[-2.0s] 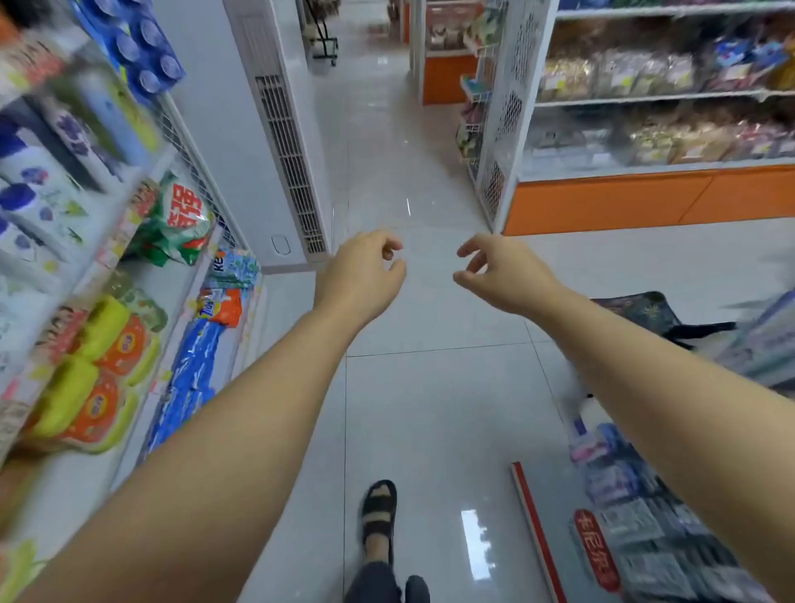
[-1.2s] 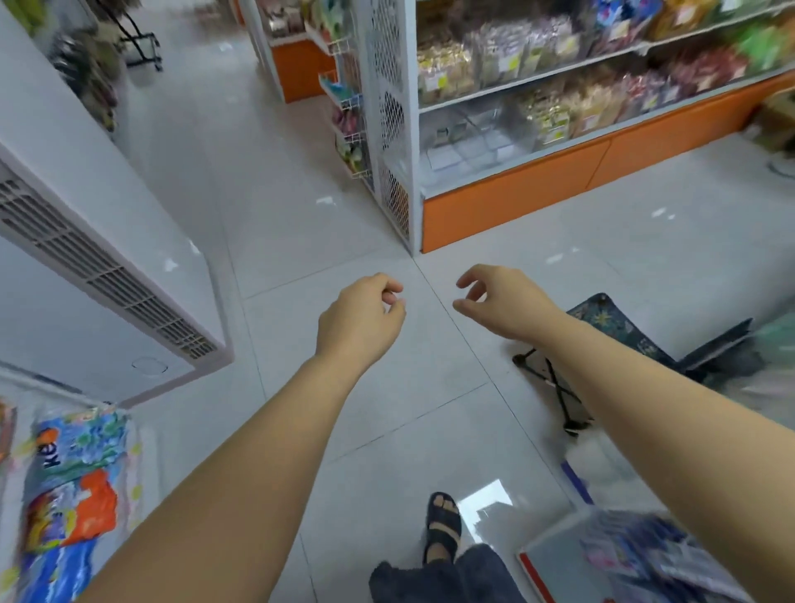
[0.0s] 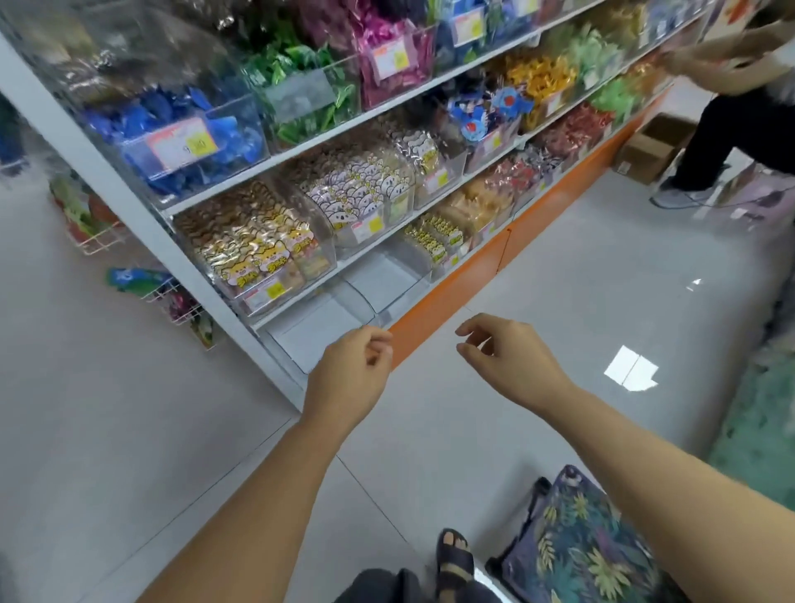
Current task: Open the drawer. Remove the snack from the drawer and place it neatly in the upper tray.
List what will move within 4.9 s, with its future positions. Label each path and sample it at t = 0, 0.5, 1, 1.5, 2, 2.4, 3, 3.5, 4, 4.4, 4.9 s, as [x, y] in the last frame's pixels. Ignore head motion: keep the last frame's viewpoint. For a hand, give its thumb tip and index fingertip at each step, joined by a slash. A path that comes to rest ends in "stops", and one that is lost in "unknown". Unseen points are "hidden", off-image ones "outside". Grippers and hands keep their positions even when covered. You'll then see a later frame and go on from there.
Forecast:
orange drawer: [445, 298] [445, 298] [445, 298] [445, 298] [445, 298] [409, 331] [422, 323] [429, 328] [435, 336] stops
left hand: [384, 344]/[394, 339] [399, 229]/[404, 226] [393, 235]/[392, 233] [391, 337]/[389, 334] [373, 343]/[373, 340] [371, 342]/[372, 341] [387, 360]/[378, 353] [402, 371]/[400, 373] [419, 385]/[413, 387] stops
right hand: [460, 341]/[454, 334] [441, 220]/[438, 218] [448, 218]/[441, 222] [431, 303]/[429, 302] [413, 307]/[413, 308] [413, 307]/[411, 309] [420, 332]/[411, 322] [431, 342]/[429, 338] [430, 348]/[426, 343] [420, 341]/[415, 325] [420, 341]/[410, 328]

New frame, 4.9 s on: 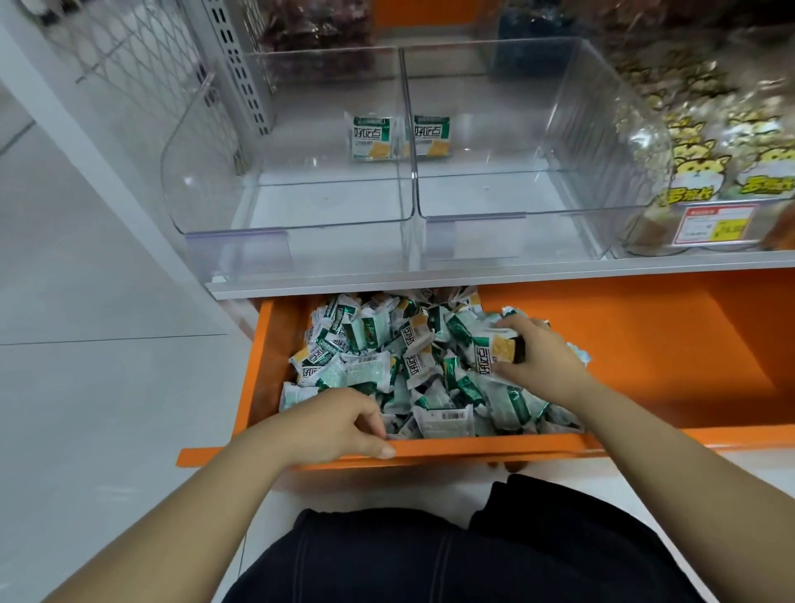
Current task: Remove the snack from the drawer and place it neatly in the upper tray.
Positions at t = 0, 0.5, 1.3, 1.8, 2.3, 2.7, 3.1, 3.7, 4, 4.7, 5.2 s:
green and white snack packet: [497, 352] [433, 386] [221, 376] hidden hidden hidden [259, 175] [359, 151] [377, 156] stops
green and white snack packet: hidden [421, 332] [197, 348] [225, 541] hidden outside [277, 171] [363, 141] [376, 145] [374, 136] [372, 139]
left hand: [396, 450]/[386, 442] [426, 367]/[430, 316] [148, 370]/[157, 322] [166, 530]/[236, 542] unknown
right hand: [490, 363]/[490, 322] [456, 375]/[456, 323] [359, 303]/[398, 232] outside/[375, 524] unknown

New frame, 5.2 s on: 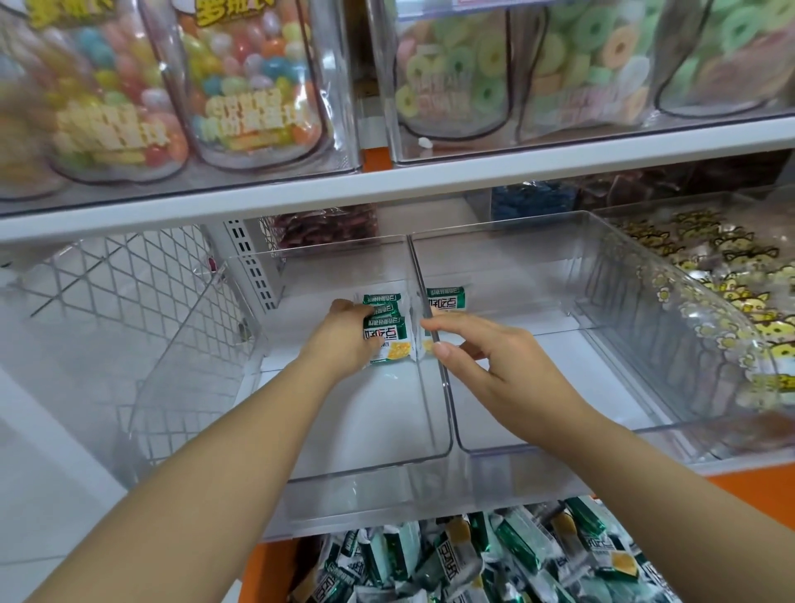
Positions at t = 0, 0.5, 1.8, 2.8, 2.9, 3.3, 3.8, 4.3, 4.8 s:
green and white snack packet: hidden hidden outside outside outside outside outside [359, 355] [385, 348]
green and white snack packet: hidden hidden hidden outside outside outside outside [368, 373] [387, 366]
left hand: [376, 336]/[373, 310] [374, 544]/[401, 529] outside/[502, 559] outside/[471, 544] outside/[480, 549] outside/[498, 571] outside/[387, 518] [374, 399]/[373, 327] [389, 385]/[391, 330]
right hand: [438, 343]/[411, 315] [467, 455]/[447, 416] [518, 593]/[509, 581] outside/[545, 579] outside/[537, 592] outside/[513, 602] outside/[377, 579] [509, 445]/[497, 412] [514, 445]/[497, 419]

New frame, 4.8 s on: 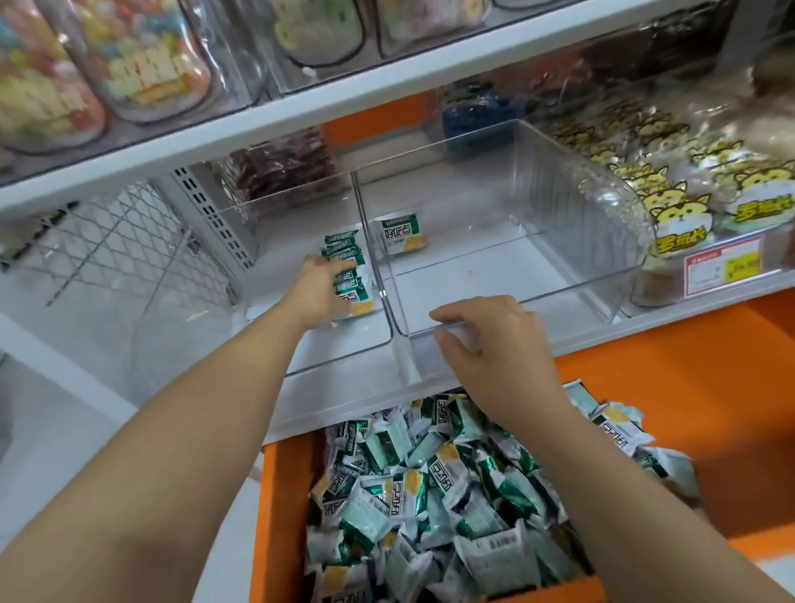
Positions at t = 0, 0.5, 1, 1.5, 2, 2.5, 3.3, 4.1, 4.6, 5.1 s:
green and white snack packet: [450, 474] [450, 474] [450, 474] [450, 474] [443, 478] [376, 474] [331, 472] [308, 461] [284, 420] [306, 292]
green and white snack packet: [402, 494] [402, 494] [402, 494] [402, 494] [402, 494] [402, 495] [401, 498] [324, 487] [310, 437] [319, 307]
left hand: [355, 309]/[351, 262] [350, 301]/[334, 250] [335, 279]/[329, 243] [336, 461]/[352, 450] [333, 478]/[345, 463] [364, 471]/[363, 442] [325, 468]/[317, 433] [297, 457]/[294, 425] [329, 456]/[306, 374] [325, 322]/[319, 256]
right hand: [441, 325]/[428, 309] [439, 324]/[425, 309] [441, 327]/[426, 313] [421, 449]/[408, 447] [449, 484]/[421, 443] [357, 500]/[371, 454] [404, 499]/[408, 456] [338, 480]/[331, 440] [331, 462]/[338, 396] [430, 326]/[428, 288]

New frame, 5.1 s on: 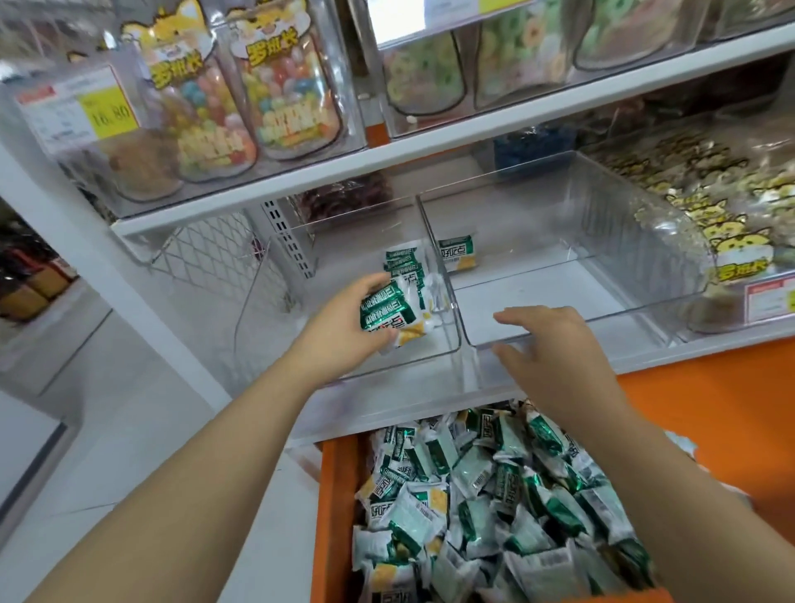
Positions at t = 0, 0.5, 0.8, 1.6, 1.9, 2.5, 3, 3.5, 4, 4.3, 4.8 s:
green and white snack packet: [383, 302] [414, 314] [415, 316] [412, 322] stops
green and white snack packet: [395, 316] [424, 331] [422, 333] [415, 338] stops
green and white snack packet: [415, 521] [415, 521] [415, 521] [415, 521] [423, 521] [437, 518] [440, 520] [407, 513] [424, 510] [466, 473] [505, 450]
green and white snack packet: hidden hidden hidden hidden hidden hidden hidden [417, 478] [402, 438] [443, 405] [412, 408]
left hand: [397, 329]/[394, 271] [420, 342]/[419, 294] [416, 332]/[417, 292] [393, 403]/[409, 391] [417, 496]/[421, 463] [434, 534]/[433, 484] [418, 526]/[432, 510] [408, 484]/[417, 465] [416, 475]/[418, 446] [395, 412]/[442, 365] [428, 423]/[414, 398]
right hand: [495, 337]/[492, 304] [502, 333]/[495, 305] [496, 333]/[490, 307] [479, 410]/[467, 404] [491, 438]/[491, 428] [494, 466]/[487, 430] [486, 495]/[476, 456] [415, 535]/[410, 451] [412, 507]/[399, 409] [460, 475]/[437, 372] [496, 465]/[466, 362]

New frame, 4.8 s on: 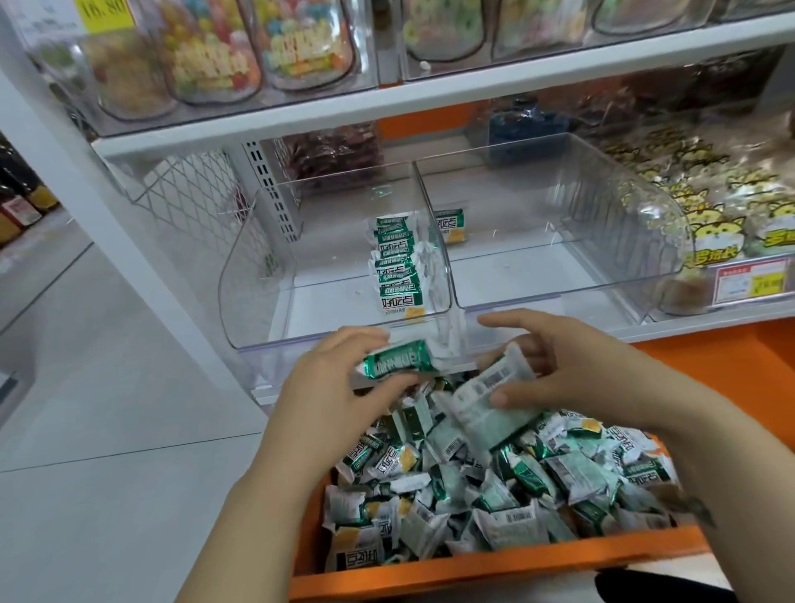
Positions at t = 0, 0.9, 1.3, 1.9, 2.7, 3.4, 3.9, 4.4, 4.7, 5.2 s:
green and white snack packet: [492, 400] [414, 345] [407, 351] [401, 287] [413, 332] [413, 332] [413, 332] [413, 332] [413, 332] hidden
green and white snack packet: [404, 358] [380, 344] [374, 351] [386, 270] [409, 307] [408, 314] stops
green and white snack packet: hidden hidden hidden hidden hidden hidden [482, 475] [468, 465] [412, 437] [396, 359]
left hand: [420, 372]/[405, 351] [386, 357]/[396, 359] [418, 359]/[394, 344] [400, 300]/[388, 262] [403, 333]/[401, 296] [402, 287]/[399, 272] [359, 447]/[369, 440] [365, 447]/[376, 436] [410, 439]/[413, 392] [381, 367]/[375, 314]
right hand: [486, 409]/[461, 316] [432, 349]/[433, 282] [410, 368]/[411, 326] [476, 321]/[475, 280] [472, 330]/[474, 288] [470, 334]/[456, 318] [483, 478]/[467, 463] [467, 460]/[462, 459] [435, 424]/[435, 425] [437, 351]/[426, 335]

